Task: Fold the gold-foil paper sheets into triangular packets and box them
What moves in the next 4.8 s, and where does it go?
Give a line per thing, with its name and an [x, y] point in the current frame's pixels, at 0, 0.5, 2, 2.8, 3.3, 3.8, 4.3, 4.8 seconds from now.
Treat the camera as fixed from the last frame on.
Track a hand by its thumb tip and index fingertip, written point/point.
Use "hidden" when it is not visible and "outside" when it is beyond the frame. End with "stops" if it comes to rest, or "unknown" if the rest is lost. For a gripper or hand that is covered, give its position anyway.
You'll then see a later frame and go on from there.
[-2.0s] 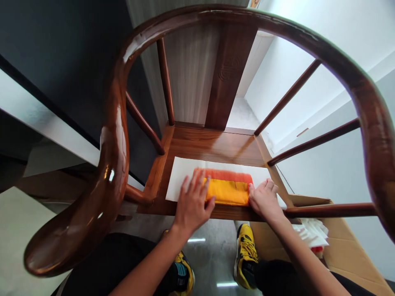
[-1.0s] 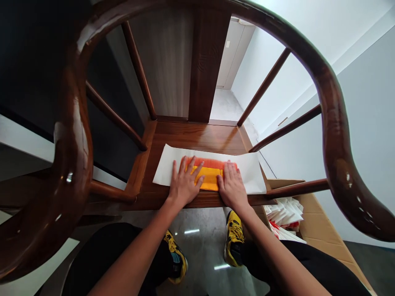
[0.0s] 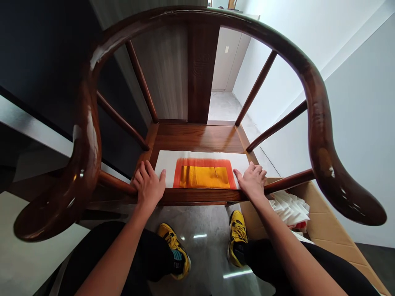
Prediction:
white paper sheet with orange-bordered gold foil: [203, 171] [203, 171] [195, 160] stops
left hand: [163, 170]/[146, 161] [167, 174]/[162, 167] [179, 187]/[172, 195] [179, 184]/[175, 191] [179, 184]/[176, 189] [200, 199]/[197, 179] [171, 206]/[174, 189] [162, 211]/[189, 199]
right hand: [237, 169]/[252, 163] [235, 170]/[252, 164] [206, 186]/[212, 191] [190, 201]/[187, 179] unknown

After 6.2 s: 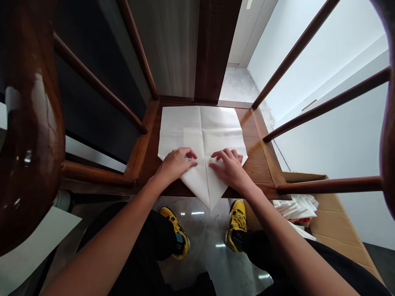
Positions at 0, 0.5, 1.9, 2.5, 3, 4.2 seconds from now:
left hand: [196, 163]/[196, 160] [201, 166]/[206, 163] [198, 164]/[203, 153] [199, 163]/[193, 157] [198, 160]/[195, 158] [196, 164]/[208, 164]
right hand: [212, 163]/[211, 159] [214, 170]/[200, 165] [212, 167]/[200, 160] [210, 163]/[215, 162] [210, 160]/[215, 161] [210, 154]/[215, 158]

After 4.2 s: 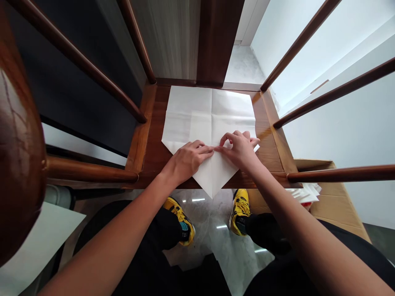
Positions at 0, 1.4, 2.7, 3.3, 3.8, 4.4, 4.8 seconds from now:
white paper sheet with orange-bordered gold foil: [211, 132] [208, 127] [211, 129] [216, 131] [228, 139] [210, 143] [210, 140]
left hand: [202, 155]/[215, 153] [204, 157]/[214, 144] [195, 152]/[194, 127] [227, 210]/[231, 165] [171, 169]/[193, 151] [212, 188]/[224, 184] [209, 185]/[210, 184]
right hand: [217, 143]/[222, 147] [226, 194]/[215, 175] [214, 195]/[204, 193] [216, 192]/[217, 167] [227, 194]/[224, 168] [258, 189]/[236, 174] [251, 160]/[248, 162]

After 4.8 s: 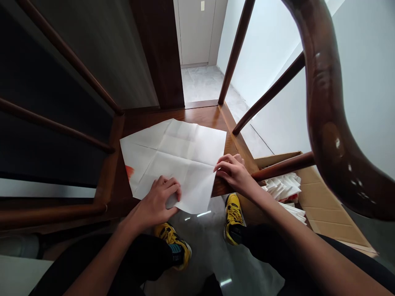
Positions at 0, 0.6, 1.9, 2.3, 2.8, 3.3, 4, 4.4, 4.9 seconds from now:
white paper sheet with orange-bordered gold foil: [174, 160] [175, 152] [175, 151] [175, 151] [179, 154] [179, 160] [186, 162] [184, 158] [183, 158]
left hand: [178, 203]/[178, 202] [179, 172]/[174, 178] [177, 172]/[172, 180] [178, 173]/[172, 180] [204, 208]/[197, 181] [193, 189]/[188, 168] [183, 189]/[180, 191] [181, 186]/[177, 195] [180, 185]/[177, 190]
right hand: [216, 170]/[215, 173] [215, 165]/[219, 170] [216, 166]/[215, 164] [192, 190]/[192, 163] [197, 196]/[200, 168] [201, 213]/[188, 200] [204, 181]/[215, 189] [197, 168]/[207, 174] [196, 168]/[207, 172]

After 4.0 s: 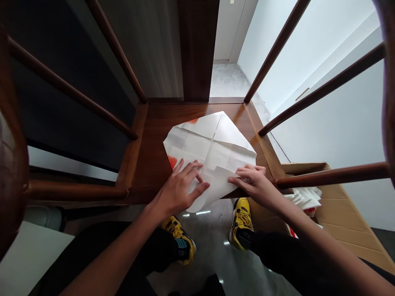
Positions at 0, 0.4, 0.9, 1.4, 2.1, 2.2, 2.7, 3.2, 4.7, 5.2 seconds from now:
white paper sheet with orange-bordered gold foil: [210, 156] [207, 152] [206, 152] [200, 148] [200, 145] [200, 145] [201, 146] [201, 145] [196, 138] [203, 154]
left hand: [208, 184]/[203, 186] [202, 180]/[198, 189] [201, 180]/[197, 184] [203, 180]/[212, 161] [201, 176]/[212, 157] [200, 176]/[212, 158] [200, 177]/[210, 159] [201, 176]/[208, 159] [203, 164]/[210, 150] [189, 198]/[185, 160]
right hand: [228, 179]/[238, 188] [221, 164]/[230, 171] [219, 164]/[228, 169] [213, 179]/[211, 160] [247, 160]/[239, 153] [244, 160]/[241, 158] [251, 155]/[246, 159] [245, 170]/[247, 149] [207, 214]/[192, 196] [212, 200]/[210, 168]

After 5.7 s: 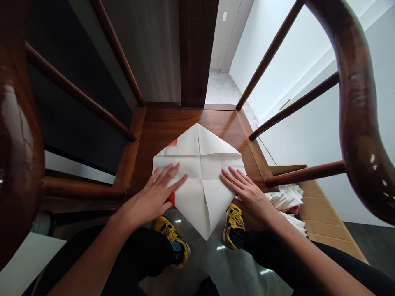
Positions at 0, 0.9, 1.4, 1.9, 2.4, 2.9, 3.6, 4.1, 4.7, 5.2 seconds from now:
white paper sheet with orange-bordered gold foil: [201, 171] [202, 184] [203, 183] [202, 190] [206, 182] [196, 181] [194, 163] [194, 163] [196, 162] [192, 169]
left hand: [169, 198]/[187, 177] [179, 153]/[173, 151] [161, 210]/[187, 191] [161, 201]/[180, 191] [158, 192]/[175, 186] [159, 192]/[176, 187] [161, 169]/[162, 163] [159, 167]/[160, 161] [177, 168]/[173, 150] [211, 149]/[211, 141]
right hand: [233, 194]/[221, 176] [225, 151]/[231, 157] [230, 217]/[214, 198] [247, 199]/[232, 189] [254, 183]/[240, 174] [246, 184]/[234, 180] [231, 165]/[232, 167] [209, 171]/[207, 154] [225, 174]/[228, 156] [229, 174]/[230, 157]

